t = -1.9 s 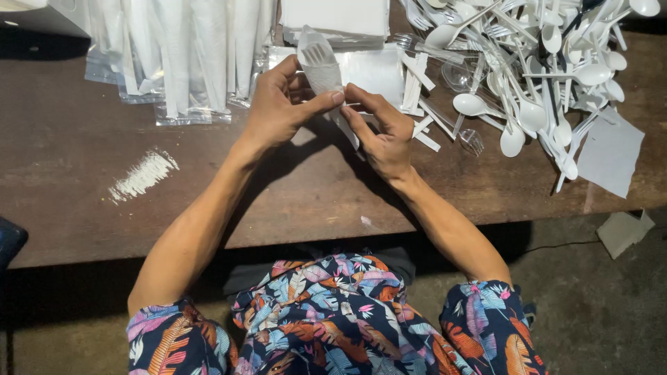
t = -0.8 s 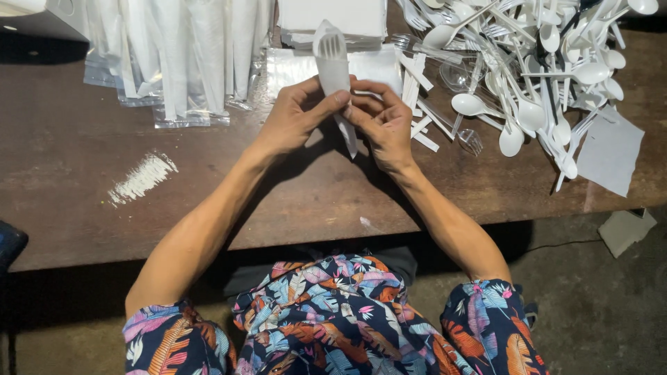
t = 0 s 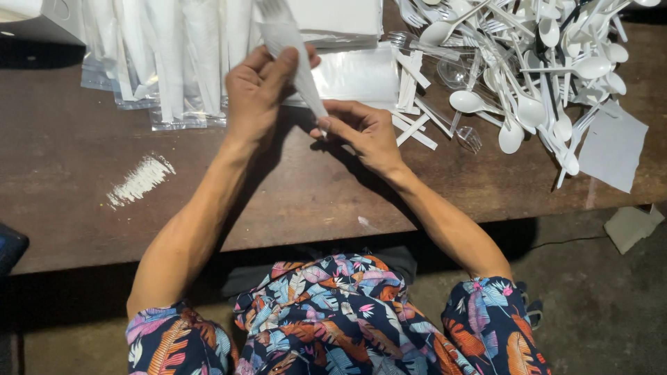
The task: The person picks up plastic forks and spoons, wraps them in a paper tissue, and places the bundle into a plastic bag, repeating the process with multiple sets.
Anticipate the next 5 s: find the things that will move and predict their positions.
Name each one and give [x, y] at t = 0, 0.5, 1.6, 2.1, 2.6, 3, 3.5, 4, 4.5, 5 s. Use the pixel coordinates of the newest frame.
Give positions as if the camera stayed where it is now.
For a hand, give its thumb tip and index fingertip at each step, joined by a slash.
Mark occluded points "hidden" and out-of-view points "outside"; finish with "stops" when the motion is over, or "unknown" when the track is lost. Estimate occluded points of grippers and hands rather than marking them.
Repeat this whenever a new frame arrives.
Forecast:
tissue-wrapped plastic cutlery bundle: [297, 65] [318, 81] [328, 125] [343, 104] [436, 47] [454, 41] [443, 48] [387, 77] [371, 90] [363, 102]
clear plastic bag: [344, 75] [344, 75] [344, 75] [344, 75] [344, 75] [344, 75] [368, 78] [363, 80] [328, 104] [318, 103]
left hand: [293, 56]/[299, 45] [318, 78]/[322, 67] [337, 119]/[326, 83] [337, 123]/[323, 86] [335, 124]/[331, 98] [363, 95]/[362, 79] [350, 79]/[341, 69] [337, 60]/[339, 49] [326, 60]/[324, 62] [332, 67]/[331, 76]
right hand: [322, 123]/[318, 105] [331, 117]/[327, 91] [339, 113]/[336, 116] [360, 88]/[349, 93] [456, 43]/[436, 44] [485, 38]/[468, 38] [472, 37]/[443, 36] [409, 53]/[390, 58] [389, 67]/[378, 71] [372, 86]/[360, 79]

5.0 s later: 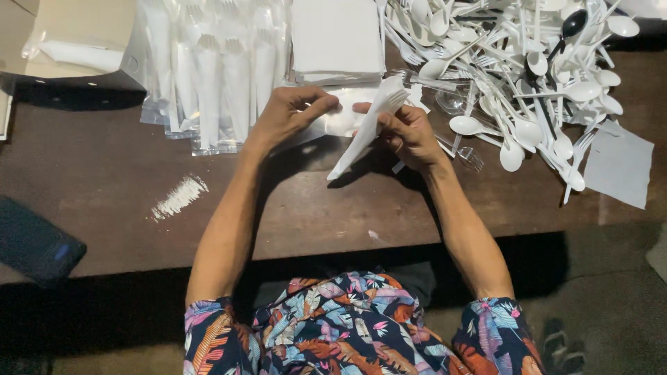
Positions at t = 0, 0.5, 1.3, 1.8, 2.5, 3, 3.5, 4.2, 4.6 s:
tissue-wrapped plastic cutlery bundle: [368, 127] [361, 133] [434, 75] [422, 81] [397, 95] [397, 104] [386, 109] [359, 117] [348, 119]
clear plastic bag: [325, 123] [324, 123] [336, 112] [337, 116] [326, 135] [326, 137] [329, 137] [331, 129] [331, 129]
left hand: [339, 98]/[339, 106] [342, 112]/[338, 109] [333, 101]/[339, 103] [339, 109]/[342, 107] [354, 130]/[345, 99] [354, 138]/[357, 112] [362, 134]/[364, 114] [365, 131]/[355, 103] [361, 128]/[351, 95]
right hand: [375, 113]/[365, 109] [367, 125]/[363, 123] [459, 70]/[442, 70] [443, 73]/[423, 74] [426, 85]/[412, 85] [424, 97]/[412, 94] [405, 99]/[400, 97] [375, 113]/[379, 123] [381, 108]/[387, 102]

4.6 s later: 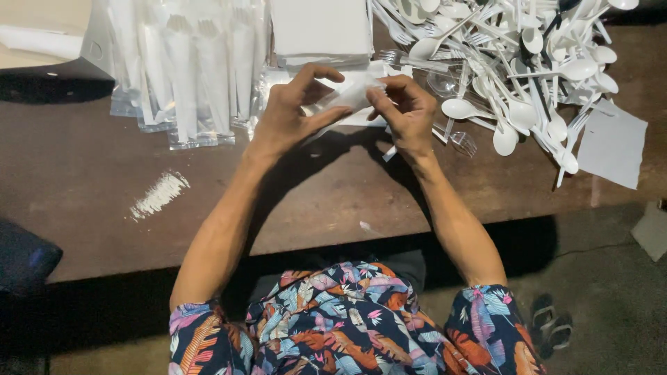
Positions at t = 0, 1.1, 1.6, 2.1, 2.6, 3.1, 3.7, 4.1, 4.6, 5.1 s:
tissue-wrapped plastic cutlery bundle: [336, 106] [304, 141] [320, 116] [325, 119] [350, 92] [352, 84] [359, 84] [354, 93] stops
clear plastic bag: [318, 117] [302, 143] [320, 116] [326, 117] [348, 87] [350, 80] [359, 81] [356, 86] stops
left hand: [350, 115]/[338, 80] [347, 107]/[335, 77] [336, 122]/[325, 108] [336, 126]/[318, 111] [294, 70]/[278, 58] [327, 86]/[327, 83] [327, 86]/[322, 74] [313, 64]/[315, 65] [315, 67]/[314, 78] [334, 92]/[327, 79]
right hand: [371, 93]/[377, 86] [333, 132]/[335, 124] [365, 97]/[367, 98] [362, 98]/[369, 98] [395, 78]/[400, 77] [401, 74]/[406, 76] [429, 65]/[419, 76] [395, 76]/[396, 69] [398, 76]/[398, 70] [400, 73]/[396, 69]

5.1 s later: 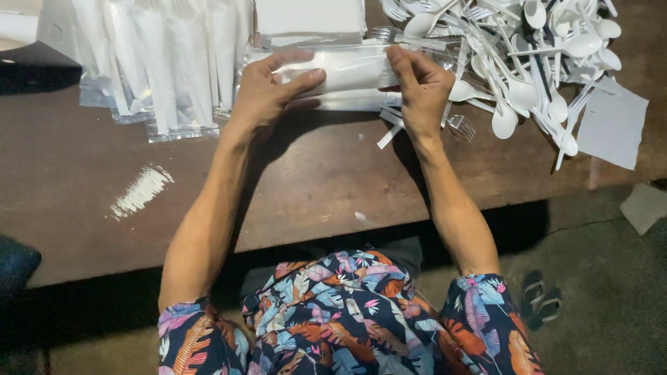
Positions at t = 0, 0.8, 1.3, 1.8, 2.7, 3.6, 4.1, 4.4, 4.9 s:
tissue-wrapped plastic cutlery bundle: [342, 73] [329, 61] [324, 67] [327, 66] [336, 77] [351, 93] [359, 105] [358, 105] [362, 111]
clear plastic bag: [342, 69] [330, 54] [326, 59] [329, 59] [339, 69] [353, 90] [362, 101] [362, 100] [365, 106]
paper-wrapped toothpick: [391, 134] [391, 134] [395, 113] [428, 47] [418, 53] [367, 74] hidden hidden hidden
left hand: [323, 75]/[315, 60] [298, 54]/[283, 34] [294, 57]/[279, 29] [298, 62]/[282, 29] [310, 74]/[297, 42] [324, 91]/[315, 58] [337, 102]/[333, 69] [336, 100]/[330, 68] [342, 108]/[337, 74]
right hand: [393, 52]/[389, 48] [409, 70]/[408, 65] [398, 119]/[398, 111] [441, 54]/[434, 46] [422, 55]/[434, 51] [395, 73]/[417, 64] [405, 103]/[397, 77] [394, 98]/[391, 76] [377, 98]/[377, 86]

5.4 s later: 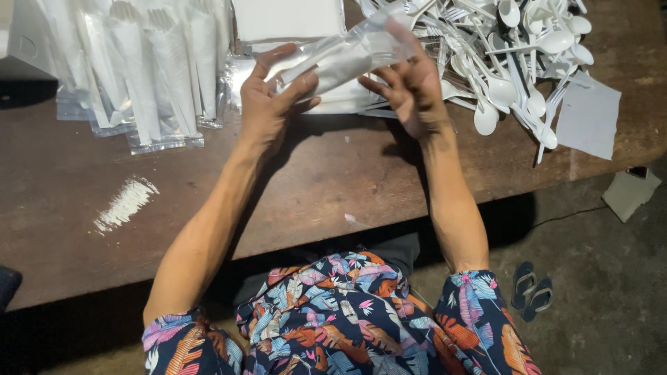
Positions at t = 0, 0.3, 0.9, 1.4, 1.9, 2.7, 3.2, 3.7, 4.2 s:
tissue-wrapped plastic cutlery bundle: [339, 65] [360, 76] [359, 83] [355, 61] [324, 103] [279, 81] [182, 80] [131, 92] [153, 89]
clear plastic bag: [339, 60] [362, 72] [360, 80] [356, 58] [324, 103] [280, 80] [185, 78] [139, 88] [160, 85]
left hand: [314, 79]/[296, 51] [332, 99]/[320, 70] [349, 123]/[341, 110] [347, 129]/[340, 111] [287, 53]/[276, 53] [217, 22]/[188, 0] [177, 57]/[163, 41] [106, 74]/[67, 51] [106, 66]/[78, 61]
right hand: [389, 90]/[387, 21] [400, 60]/[398, 43] [370, 89]/[376, 45] [362, 75]/[363, 70] [332, 109]/[331, 100] [309, 116]/[308, 107] [202, 44]/[208, 35] [106, 76]/[114, 59] [124, 74]/[112, 52]

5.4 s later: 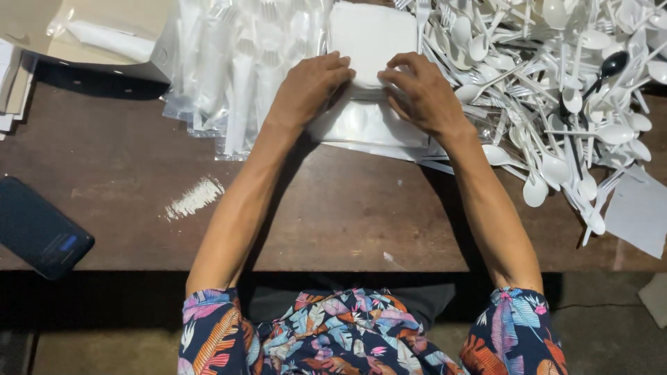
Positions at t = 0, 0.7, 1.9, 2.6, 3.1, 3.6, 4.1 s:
white paper tissue: [372, 44] [373, 51] [376, 181] [381, 184] [378, 187] stops
left hand: [341, 82]/[353, 76] [351, 67]/[347, 65] [367, 185]/[377, 160] [368, 198]/[377, 158] [369, 207]/[373, 164] stops
right hand: [389, 95]/[382, 75] [396, 74]/[394, 70] [381, 187]/[377, 177] [388, 193]/[384, 179] [389, 189]/[388, 171] stops

